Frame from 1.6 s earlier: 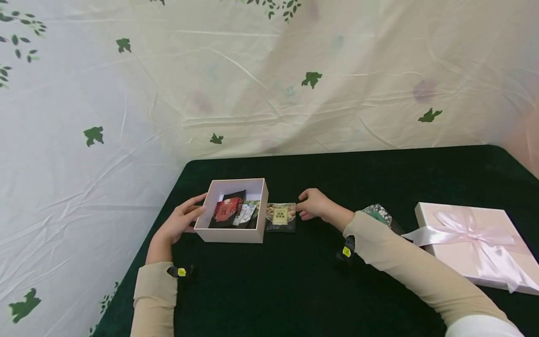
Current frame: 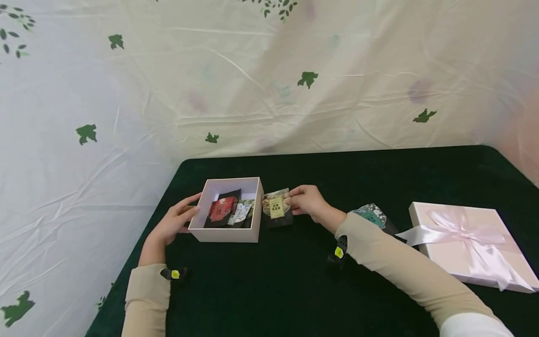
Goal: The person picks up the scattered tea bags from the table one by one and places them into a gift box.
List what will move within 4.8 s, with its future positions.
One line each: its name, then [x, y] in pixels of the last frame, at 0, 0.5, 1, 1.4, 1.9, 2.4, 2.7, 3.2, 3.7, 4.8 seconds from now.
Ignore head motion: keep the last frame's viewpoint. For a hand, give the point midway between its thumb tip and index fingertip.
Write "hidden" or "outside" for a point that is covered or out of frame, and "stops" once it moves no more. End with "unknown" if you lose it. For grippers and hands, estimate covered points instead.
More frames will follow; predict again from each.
tea bag with yellow label: [277, 208] [277, 192] [268, 181] [251, 182] [246, 185] [242, 190] [242, 195] [243, 203] stops
right hand: [288, 198] [288, 182] [279, 170] [263, 173] [255, 175] [251, 180] [253, 183] [259, 177] [279, 173] [342, 194]

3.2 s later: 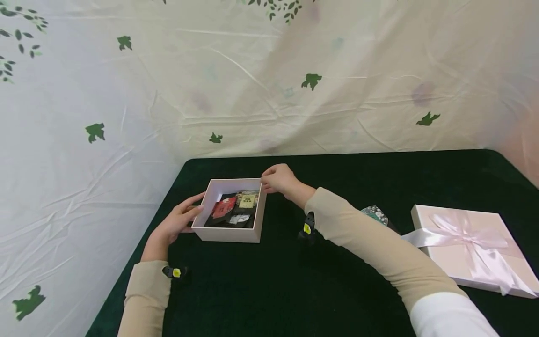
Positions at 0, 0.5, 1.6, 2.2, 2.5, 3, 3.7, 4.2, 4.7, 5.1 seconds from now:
tea bag with teal label: [376, 218] [376, 218] [376, 218] [373, 228] [371, 226] [369, 229] [342, 225] [309, 214] [275, 203] [253, 199]
right hand: [262, 177] [282, 174] [344, 196] [371, 214] [376, 219] [378, 219] [354, 216] [324, 204] [290, 194] [267, 191]

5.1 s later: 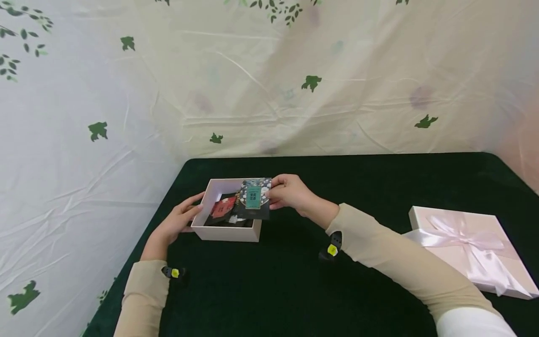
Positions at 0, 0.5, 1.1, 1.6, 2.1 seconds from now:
tea bag with teal label: [253, 198] [240, 196] [232, 200] [223, 210] [223, 210]
right hand: [267, 191] [253, 188] [243, 193] [251, 194] [269, 180]

